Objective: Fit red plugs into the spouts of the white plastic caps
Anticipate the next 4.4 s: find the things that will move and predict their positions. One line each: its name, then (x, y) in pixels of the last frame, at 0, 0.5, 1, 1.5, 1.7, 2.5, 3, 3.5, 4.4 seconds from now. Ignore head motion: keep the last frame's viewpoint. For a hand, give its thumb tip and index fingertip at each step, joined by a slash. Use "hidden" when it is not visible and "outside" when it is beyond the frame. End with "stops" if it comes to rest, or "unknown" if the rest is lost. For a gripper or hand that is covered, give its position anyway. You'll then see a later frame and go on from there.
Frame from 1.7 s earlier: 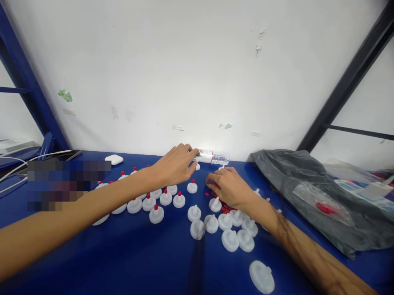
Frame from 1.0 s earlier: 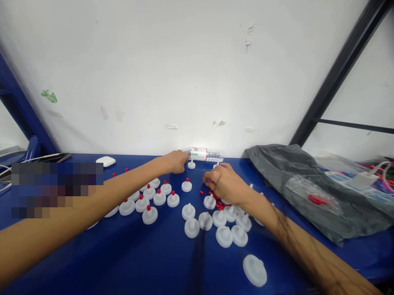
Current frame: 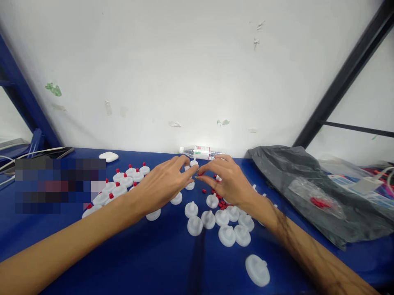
white spouted cap: (193, 170) (192, 172) (191, 174) (192, 178) (192, 178) (192, 176) (191, 191) (186, 187) (179, 188)
small red plug: (200, 174) (196, 174) hidden hidden hidden hidden (198, 185) (190, 182) hidden
left hand: (187, 176)/(195, 169) (184, 179)/(193, 175) (193, 181)/(199, 166) (194, 182)/(204, 169) (194, 182)/(204, 171) (195, 179)/(202, 170) (194, 197)/(195, 188) (189, 190)/(192, 185) (183, 190)/(185, 188)
right hand: (199, 176)/(200, 176) (198, 177)/(200, 176) (200, 173)/(203, 182) (201, 178)/(202, 189) (201, 179)/(200, 189) (199, 176)/(205, 193) (199, 173)/(207, 185) (202, 176)/(205, 181) (203, 184)/(205, 187)

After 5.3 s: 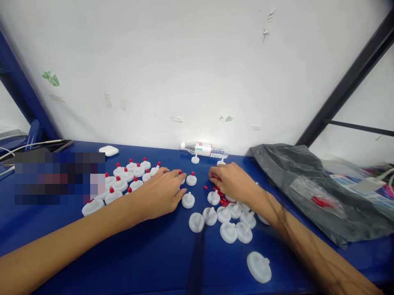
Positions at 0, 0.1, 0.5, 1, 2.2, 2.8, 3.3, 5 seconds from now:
left hand: (185, 188)/(185, 181) (184, 188)/(184, 183) (184, 187)/(184, 182) (182, 188)/(189, 179) (183, 188)/(184, 184) (184, 189)/(185, 184) (190, 180)/(188, 178) unknown
right hand: (214, 177)/(214, 181) (214, 177)/(214, 181) (217, 176)/(215, 182) (217, 177)/(211, 179) (210, 173)/(203, 173) (209, 175)/(203, 175) (208, 175)/(203, 175) (209, 175)/(204, 178)

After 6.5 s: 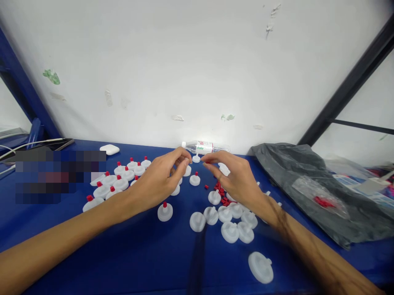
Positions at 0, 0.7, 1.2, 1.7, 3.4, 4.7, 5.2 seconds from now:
white spouted cap: (187, 170) (186, 173) (186, 169) (187, 173) (191, 181) (186, 189) hidden
small red plug: (203, 162) (198, 171) (199, 168) (201, 168) hidden (194, 186) hidden
left hand: (190, 161)/(191, 165) (203, 179)/(194, 173) (203, 177)/(202, 163) (198, 179)/(199, 161) unknown
right hand: (207, 166)/(201, 163) (198, 172)/(199, 171) (198, 170)/(203, 167) (198, 173)/(199, 167) (200, 178)/(206, 193) (207, 163)/(213, 180) (216, 170)/(217, 175)

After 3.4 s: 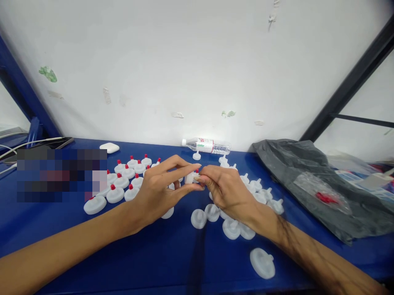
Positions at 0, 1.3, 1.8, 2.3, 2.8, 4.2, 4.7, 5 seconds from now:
white spouted cap: (191, 179) (187, 187) hidden hidden hidden hidden hidden hidden
white spouted cap: (198, 218) (198, 218) (198, 218) (198, 213) (193, 181) (191, 173) (193, 171) (194, 175)
right hand: (200, 175)/(207, 190) (208, 160)/(214, 177) (216, 167)/(218, 172) (209, 182)/(209, 184) (205, 167)/(200, 167) (199, 171)/(199, 169) (199, 171)/(201, 179) (202, 174)/(210, 185)

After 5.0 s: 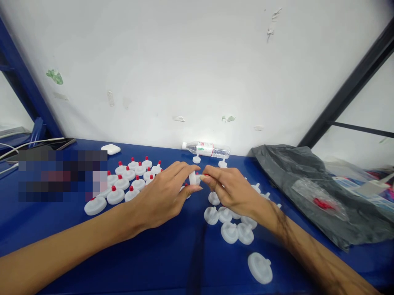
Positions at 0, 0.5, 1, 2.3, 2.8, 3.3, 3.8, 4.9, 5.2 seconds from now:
white spouted cap: (194, 178) (194, 181) (194, 181) (193, 200) stops
white spouted cap: (214, 198) (214, 198) (214, 198) (213, 199) (206, 191) (199, 185) (197, 195) (196, 192) (195, 185)
small red plug: (203, 177) hidden hidden (198, 194) stops
left hand: (198, 185)/(201, 172) (199, 187)/(202, 176) (200, 188)/(203, 175) (196, 202)/(198, 199) (203, 204)/(201, 183) (199, 192)/(208, 178) (196, 195)/(204, 190) (195, 194)/(198, 190) (194, 189)/(195, 183)
right hand: (202, 177)/(209, 188) (203, 181)/(208, 190) (202, 181)/(206, 189) (206, 190)/(203, 189) (202, 181)/(197, 175) (208, 170)/(205, 171) (216, 182)/(213, 185) (217, 182)/(209, 183) (213, 171)/(205, 170)

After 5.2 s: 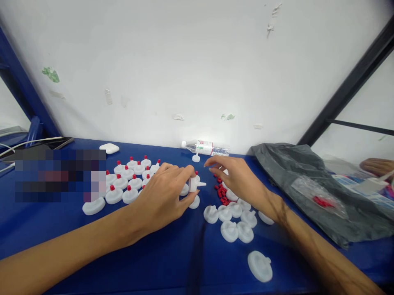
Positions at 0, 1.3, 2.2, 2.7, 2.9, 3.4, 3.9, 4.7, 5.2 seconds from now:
white spouted cap: (195, 202) (195, 202) (195, 202) (188, 194) (185, 194) stops
white spouted cap: (195, 184) (191, 173) (204, 182) (204, 188) (198, 197) stops
white spouted cap: (196, 158) (196, 158) (196, 158) (196, 158) (196, 158) (196, 158) (198, 158) (188, 169) (186, 174)
small red plug: (195, 194) (195, 194) (195, 194) (188, 188) (185, 188) (185, 187) (185, 187) (185, 187) hidden
small red plug: hidden (202, 173) hidden hidden (201, 190) stops
left hand: (194, 188)/(194, 182) (194, 180)/(190, 167) (204, 198)/(202, 184) (187, 191)/(188, 193) (186, 189)/(190, 189) (200, 153)/(198, 147) (201, 160)/(199, 154) (188, 177)/(191, 164) (187, 180)/(191, 167)
right hand: (213, 170)/(205, 169) (199, 173)/(197, 176) (212, 173)/(229, 188) (201, 179)/(221, 191) (198, 180)/(216, 193) (220, 170)/(221, 172) (217, 174)/(217, 176) (204, 165)/(202, 165) (197, 173)/(199, 170)

